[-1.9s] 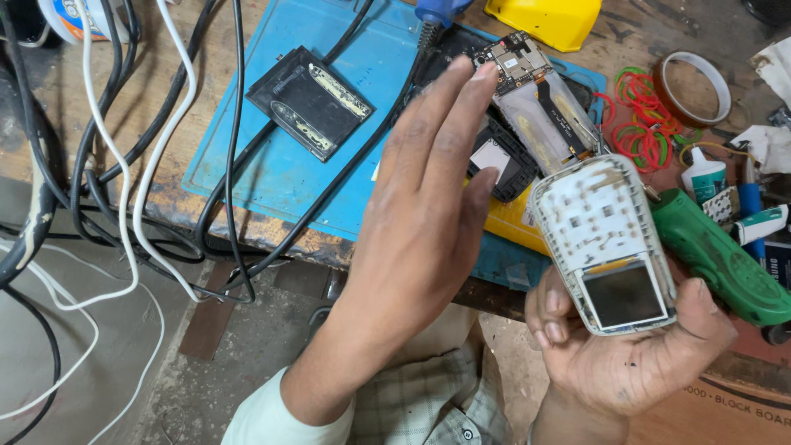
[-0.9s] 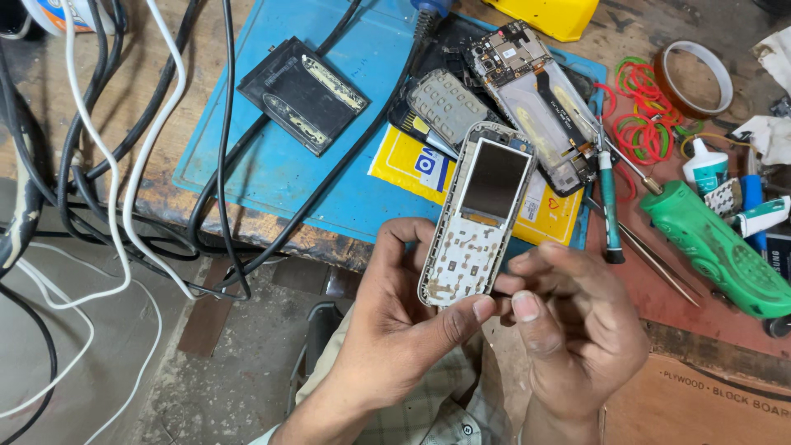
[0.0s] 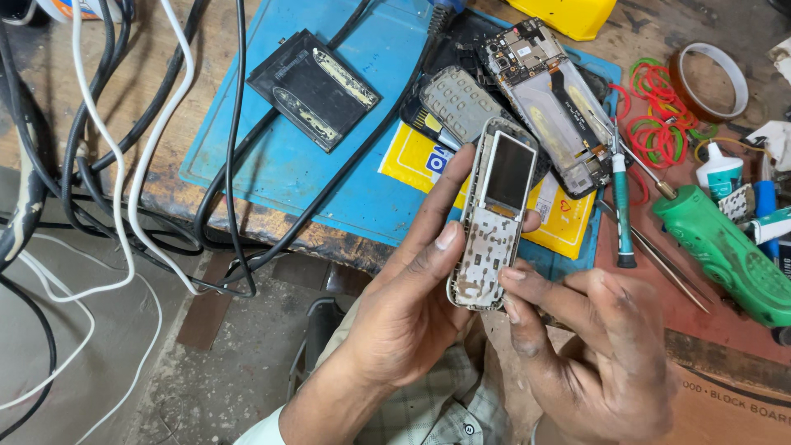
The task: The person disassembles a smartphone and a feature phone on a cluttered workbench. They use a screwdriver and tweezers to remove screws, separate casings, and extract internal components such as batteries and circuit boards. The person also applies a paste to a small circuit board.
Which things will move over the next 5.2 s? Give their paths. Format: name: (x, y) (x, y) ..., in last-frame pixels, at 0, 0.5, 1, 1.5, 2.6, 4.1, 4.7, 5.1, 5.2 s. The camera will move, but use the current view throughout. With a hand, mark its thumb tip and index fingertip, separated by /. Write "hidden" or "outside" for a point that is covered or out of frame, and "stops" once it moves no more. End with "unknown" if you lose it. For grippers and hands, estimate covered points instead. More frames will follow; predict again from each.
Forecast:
feature phone circuit board with screen and white keypad sheet: (494, 218) (487, 224) (486, 224) (485, 224) (499, 234) (519, 243) (534, 250) stops
white feature phone inner frame: (491, 215) (478, 225) (473, 226) (473, 226) (489, 234) (515, 241) (532, 248) stops
left hand: (447, 226)/(471, 155) (458, 246)/(455, 154) (475, 266)/(453, 157) (489, 284)/(451, 160) (501, 300)/(477, 178) (495, 288)/(467, 178) (509, 289)/(508, 209) stops
right hand: (513, 296)/(608, 249) (510, 312)/(653, 248) (520, 324)/(663, 229) (527, 322)/(667, 229) (513, 317)/(694, 205) (546, 317)/(643, 220) (592, 301)/(680, 240) (578, 318)/(615, 286) (566, 329)/(632, 285)

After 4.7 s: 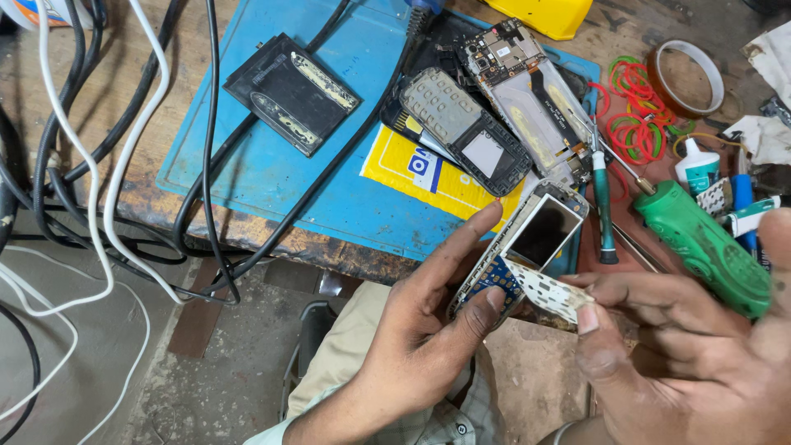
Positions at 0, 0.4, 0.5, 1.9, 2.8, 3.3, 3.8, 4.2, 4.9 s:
feature phone circuit board with screen and white keypad sheet: (522, 257) (518, 256) (515, 256) (479, 276) (484, 309) (478, 310) (545, 342) (520, 360) (492, 373)
white feature phone inner frame: (519, 256) (515, 255) (513, 255) (482, 264) (480, 298) (472, 298) (545, 319) (520, 346) (502, 353)
left hand: (497, 298)/(494, 217) (498, 301)/(498, 221) (496, 299)/(494, 219) (510, 329)/(446, 198) (487, 349)/(502, 318) (482, 349)/(489, 311) (466, 432)/(505, 317) (477, 359)/(482, 343) (455, 348)/(482, 347)
right hand: (580, 307)/(664, 244) (566, 325)/(602, 292) (555, 336)/(618, 292) (513, 353)/(542, 287) (547, 385)/(559, 297) (574, 385)/(564, 289) (625, 363)/(677, 267) (535, 387)/(603, 285) (553, 387)/(581, 296)

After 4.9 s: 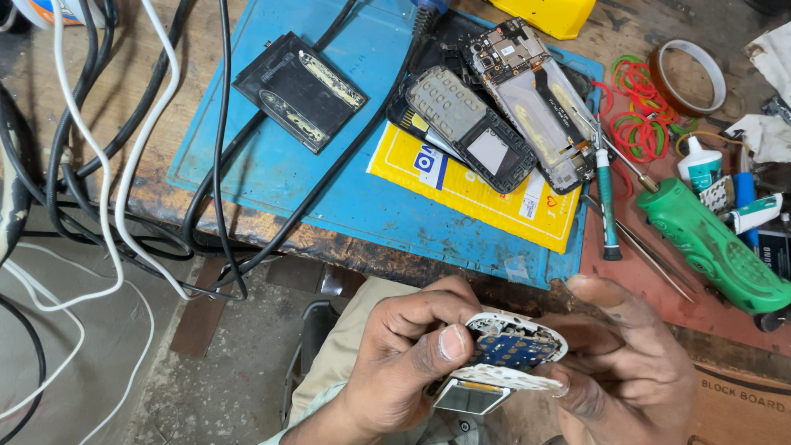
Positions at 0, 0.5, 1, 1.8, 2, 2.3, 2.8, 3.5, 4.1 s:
feature phone circuit board with screen and white keypad sheet: (497, 366) (489, 374) (481, 366) (534, 309) (449, 323) (441, 367) (437, 339) (475, 348) (480, 357)
white feature phone inner frame: (507, 346) (494, 356) (486, 354) (526, 308) (439, 316) (438, 346) (440, 332) (479, 343) (483, 350)
metal tweezers: (648, 252) (648, 252) (648, 252) (648, 252) (648, 252) (648, 252) (656, 269) (711, 349) (619, 398)
left hand: (461, 340)/(487, 340) (457, 353)/(468, 346) (437, 318)/(469, 330) (398, 400)/(448, 238) (387, 385)/(414, 231) (353, 381)/(423, 258) (355, 292)/(461, 223) (404, 292)/(499, 259) (411, 318)/(504, 261)
right hand: (557, 381)/(585, 292) (545, 389)/(586, 296) (538, 366)/(579, 279) (572, 378)/(610, 278) (483, 390)/(529, 302) (639, 296)/(672, 274) (671, 315)/(696, 287) (703, 366)/(657, 320) (608, 370)/(627, 332)

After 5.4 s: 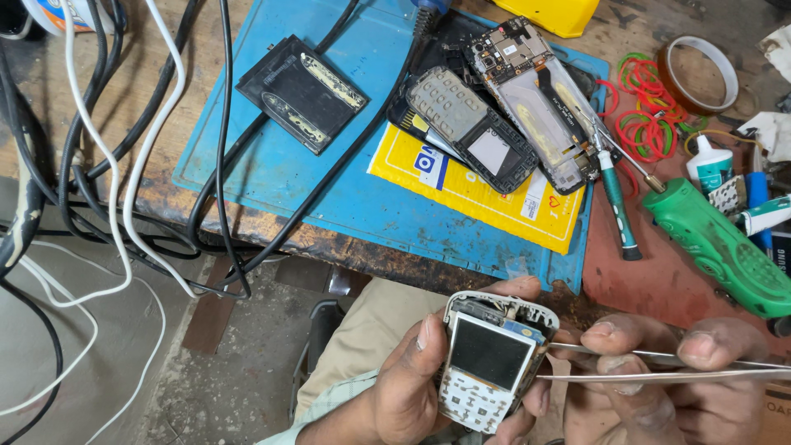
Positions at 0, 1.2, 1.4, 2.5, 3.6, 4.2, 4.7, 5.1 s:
feature phone circuit board with screen and white keypad sheet: (487, 370) (481, 339) (453, 343) (379, 381) (378, 369) (372, 384) (375, 383) (378, 361)
white feature phone inner frame: (494, 360) (484, 334) (456, 338) (383, 369) (381, 361) (374, 371) (383, 361) (384, 346)
metal tweezers: (667, 367) (676, 349) (663, 356) (528, 395) (561, 394) (531, 390) (603, 366) (648, 366)
left hand: (422, 318)/(527, 292) (436, 313)/(472, 283) (385, 302)/(439, 270) (249, 390)/(367, 347) (247, 371)/(352, 331) (244, 408)/(349, 344) (248, 360)/(350, 330) (253, 344)/(349, 308)
right hand: (631, 393)/(685, 361) (646, 355)/(678, 338) (627, 361)/(664, 323) (526, 410)/(514, 369) (588, 394)/(515, 385) (570, 401)/(546, 368) (545, 385)/(590, 351) (650, 387)/(657, 341)

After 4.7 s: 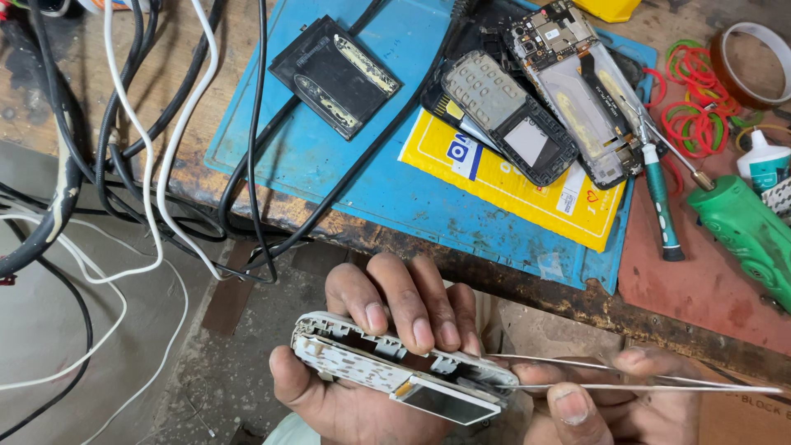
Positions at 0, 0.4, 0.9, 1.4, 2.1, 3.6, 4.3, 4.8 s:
feature phone circuit board with screen and white keypad sheet: (398, 381) (401, 358) (436, 349) (424, 339) (456, 369) (613, 308) (541, 313) (560, 296)
white feature phone inner frame: (405, 358) (406, 343) (444, 340) (430, 329) (448, 331) (690, 153) stops
metal tweezers: (637, 377) (688, 381) (762, 203) (697, 255) stops
left hand: (270, 350)/(373, 325) (276, 334)/(373, 303) (324, 309)/(428, 287) (318, 318)/(411, 284) (345, 346)/(445, 297) (576, 304)/(572, 265) (518, 319)/(540, 273) (542, 361)/(537, 348)
right hand: (570, 392)/(621, 359) (689, 402)/(698, 353) (745, 242)/(760, 241) (468, 389)/(512, 335) (463, 392)/(522, 358) (578, 344)/(613, 311) (529, 359)/(556, 321) (559, 348)/(577, 308)

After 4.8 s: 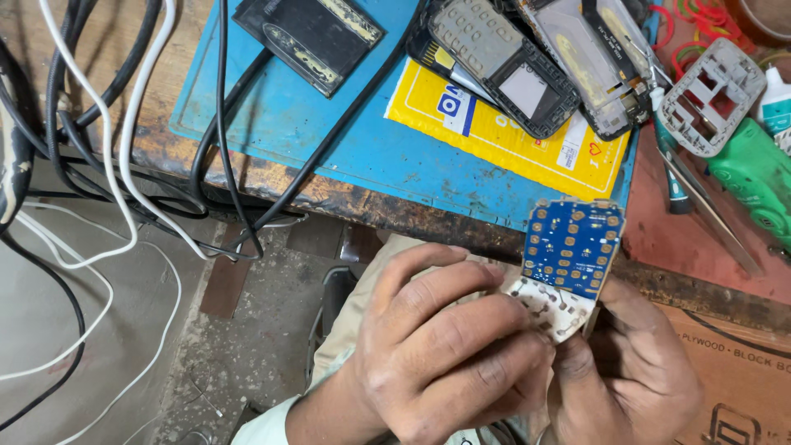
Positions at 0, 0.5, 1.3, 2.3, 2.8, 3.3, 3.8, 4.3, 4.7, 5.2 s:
feature phone circuit board with screen and white keypad sheet: (566, 266) (548, 323) (506, 333) (440, 285) (435, 248) (453, 242) (464, 248) stops
blue silicone work mat: (408, 77) (408, 77) (408, 77) (408, 78) (404, 73) (396, 67) stops
left hand: (547, 340)/(542, 328) (511, 344)/(484, 275) (468, 370)/(478, 361) (401, 192)/(408, 157) (391, 199)/(397, 170) (424, 289)/(423, 259) (442, 281)/(431, 244) (448, 261)/(429, 210) (465, 276)/(429, 200) (458, 270)/(429, 204)
right hand: (562, 321)/(582, 276) (544, 348)/(560, 288) (552, 325)/(533, 266) (486, 321)/(488, 244) (468, 281)/(484, 211) (467, 284)/(461, 251) (469, 290)/(489, 270) (470, 295)/(489, 278) (467, 291)/(482, 277) (469, 284)/(485, 268)

